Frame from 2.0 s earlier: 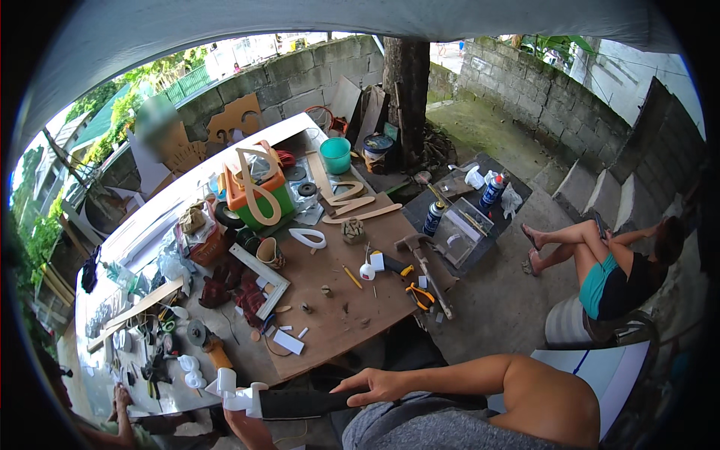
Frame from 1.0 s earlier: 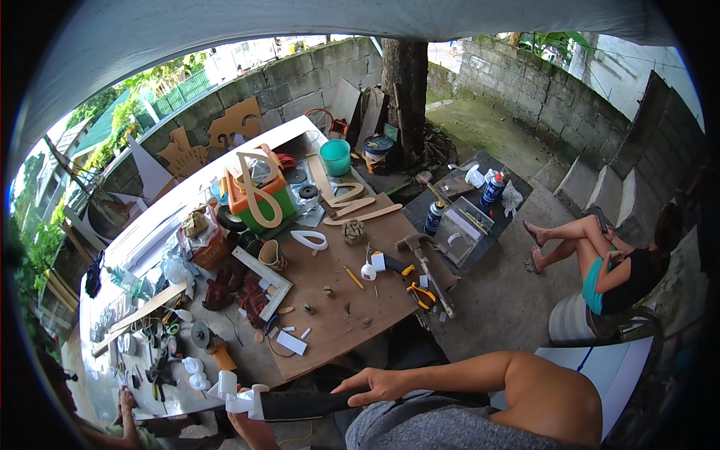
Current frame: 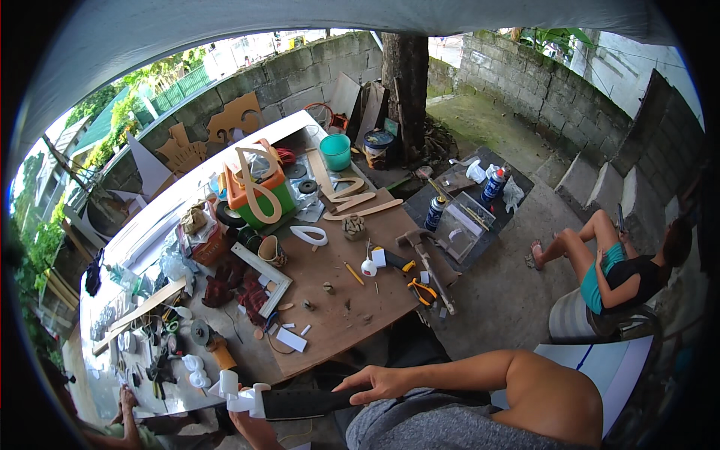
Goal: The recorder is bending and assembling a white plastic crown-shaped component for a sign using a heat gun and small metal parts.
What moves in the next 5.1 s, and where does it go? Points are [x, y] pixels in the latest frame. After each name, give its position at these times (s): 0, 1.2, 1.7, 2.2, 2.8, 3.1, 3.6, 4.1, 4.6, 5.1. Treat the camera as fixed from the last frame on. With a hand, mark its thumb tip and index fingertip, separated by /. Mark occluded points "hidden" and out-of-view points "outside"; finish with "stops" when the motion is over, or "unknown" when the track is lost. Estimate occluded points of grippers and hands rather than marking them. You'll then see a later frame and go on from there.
white plastic crown with wooden backing: [242, 395] [241, 404] [241, 405] [243, 406] [245, 409] stops
left hand: [253, 389]/[231, 372] [239, 407]/[231, 394] [243, 408]/[233, 395] [246, 408]/[239, 397] [247, 410]/[241, 399] stops

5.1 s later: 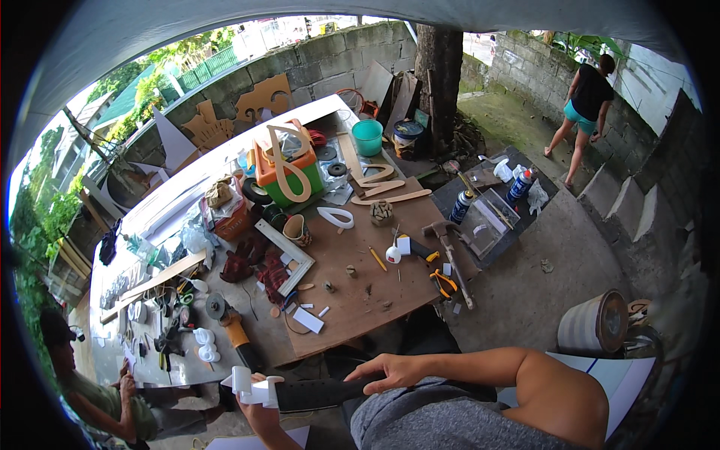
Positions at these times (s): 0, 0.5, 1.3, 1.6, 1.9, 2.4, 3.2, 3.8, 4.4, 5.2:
white plastic crown with wooden backing: [255, 389] [253, 388] [249, 387] [250, 388] [249, 387] [248, 388] [247, 389] [249, 389] [265, 398] [264, 406]
black hair straightener: [323, 394] [322, 393] [321, 393] [322, 393] [321, 392] [322, 393] [319, 395] [321, 395] [337, 400] [335, 407]
left hand: [257, 389]/[253, 380] [256, 388]/[253, 379] [247, 390]/[246, 371] [247, 393]/[246, 372] [249, 395]/[246, 372] [251, 400]/[242, 371] [249, 397]/[243, 372] [267, 393]/[258, 379] [243, 395]/[252, 390] [241, 407]/[251, 402]
right hand: [365, 393]/[345, 382] [364, 391]/[343, 379] [363, 391]/[341, 379] [363, 392]/[341, 379] [364, 392]/[341, 379] [366, 392]/[342, 380] [363, 393]/[340, 380] [363, 394]/[341, 381] [375, 404]/[349, 386] [377, 411]/[350, 393]

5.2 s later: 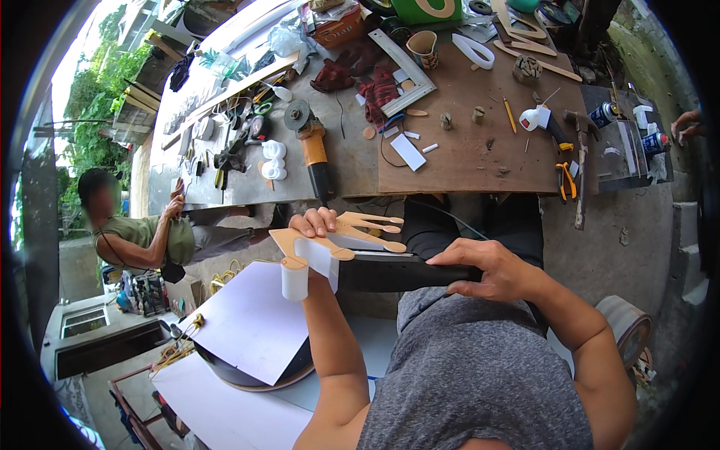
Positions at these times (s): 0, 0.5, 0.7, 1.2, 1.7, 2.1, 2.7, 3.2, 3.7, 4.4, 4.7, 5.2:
white plastic crown with wooden backing: [323, 247] [335, 227] [335, 217] [342, 217] [349, 239] [349, 234] [354, 236] [355, 230] stops
black hair straightener: [407, 273] [412, 269] [418, 255] [427, 231] [427, 227] [425, 229] [423, 225] stops
left hand: [293, 244]/[307, 239] [297, 235]/[303, 229] [309, 231]/[306, 225] [318, 240]/[307, 232] [331, 253]/[323, 245] [329, 250]/[326, 246] [335, 253]/[332, 240] [335, 249]/[333, 236] [339, 236]/[335, 228] [348, 236]/[334, 230] stops
right hand: [450, 297]/[433, 263] [455, 295]/[442, 256] [458, 292]/[442, 250] [465, 279]/[444, 247] [463, 286]/[447, 240] [462, 284]/[449, 241] [456, 281]/[449, 238] [454, 278]/[448, 236] [452, 274]/[446, 234] stops

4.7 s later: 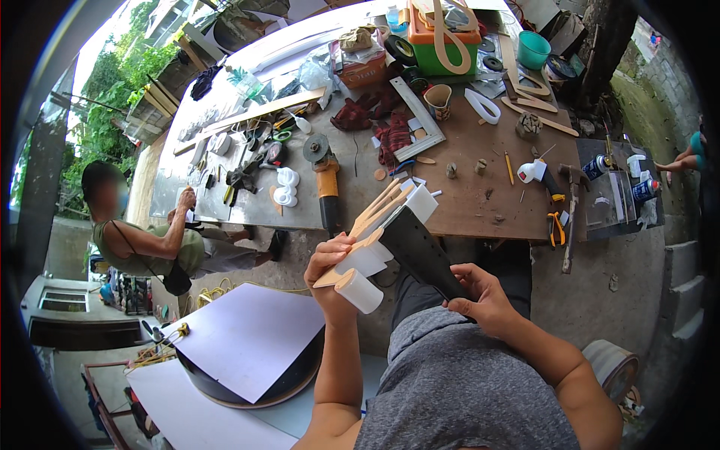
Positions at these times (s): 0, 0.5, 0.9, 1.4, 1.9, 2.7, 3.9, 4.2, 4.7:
white plastic crown with wooden backing: [364, 254] [364, 255] [357, 254] [346, 252] [343, 252] [336, 252] [325, 276] [318, 292] [313, 298]
black hair straightener: [425, 256] [423, 256] [412, 256] [401, 253] [397, 254] [392, 256] [398, 220] [387, 212] [367, 197]
left hand: [357, 263]/[345, 257] [358, 263]/[345, 258] [338, 265]/[335, 260] [330, 264]/[327, 260] [325, 264]/[323, 259] [325, 261]/[316, 258] [302, 261]/[294, 250] [290, 272]/[289, 265] [282, 283]/[283, 277]
right hand: [448, 305]/[446, 271] [446, 304]/[445, 271] [439, 304]/[435, 269] [430, 301]/[427, 267] [427, 301]/[422, 267] [421, 295]/[415, 265] [416, 257]/[414, 236] [390, 237]/[391, 224] [367, 208]/[371, 201]

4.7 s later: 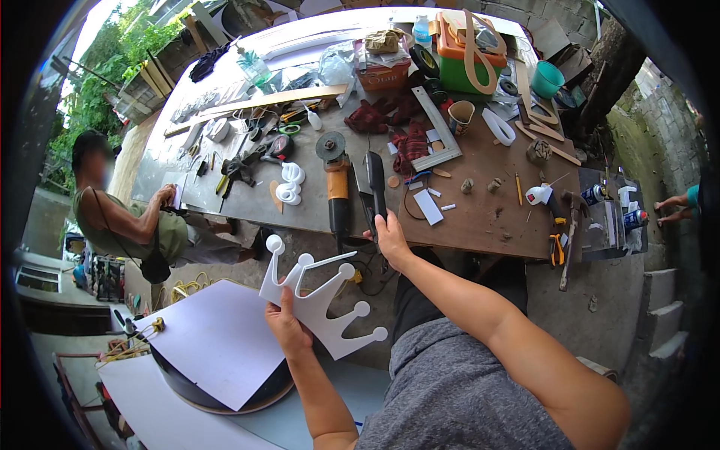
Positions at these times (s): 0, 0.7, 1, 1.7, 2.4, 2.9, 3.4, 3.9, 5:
white plastic crown with wooden backing: [316, 305] [331, 302] [363, 297] [495, 259] [494, 246] [493, 244] [492, 240] [492, 236] [497, 236]
left hand: [284, 287]/[284, 279] [301, 281]/[298, 272] [334, 275]/[331, 264] [464, 255]/[462, 246] [469, 248]/[464, 237] [470, 248]/[460, 238] [467, 246]/[457, 236] [468, 242]/[458, 232] [473, 242]/[463, 232]
right hand: [375, 215]/[377, 208] [382, 211]/[392, 197] [425, 233]/[424, 222] [535, 252]/[538, 243] [532, 246]/[537, 229] [529, 250]/[535, 229] [530, 248]/[535, 228] [530, 243]/[534, 223] [533, 241]/[536, 220]

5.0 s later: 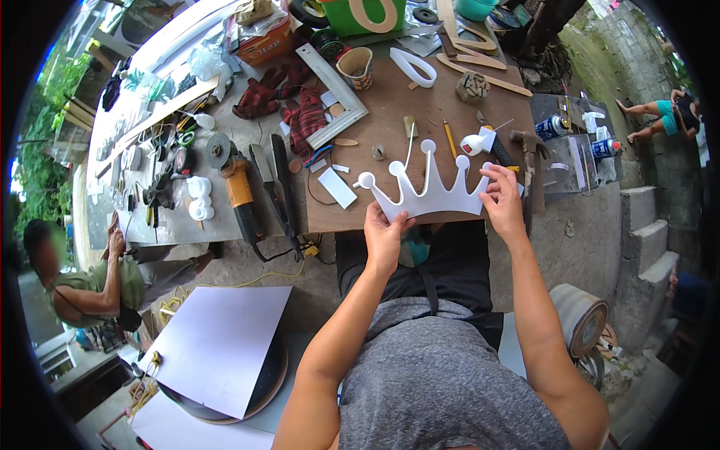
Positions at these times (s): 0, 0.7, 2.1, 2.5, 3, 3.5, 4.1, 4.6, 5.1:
left hand: [404, 211]/[391, 200] [408, 211]/[397, 201] [405, 205]/[384, 185] [398, 211]/[376, 186] [397, 210]/[383, 188] [399, 215]/[388, 194] [402, 207]/[386, 194] [377, 153]/[381, 139] [405, 143]/[413, 120]
right hand: [481, 195]/[481, 171] [484, 194]/[485, 170] [483, 200]/[484, 178] [483, 202]/[484, 181] [482, 207]/[483, 187] [478, 201]/[480, 179] [437, 196]/[439, 179] [453, 159]/[450, 147] [447, 130]/[443, 122]

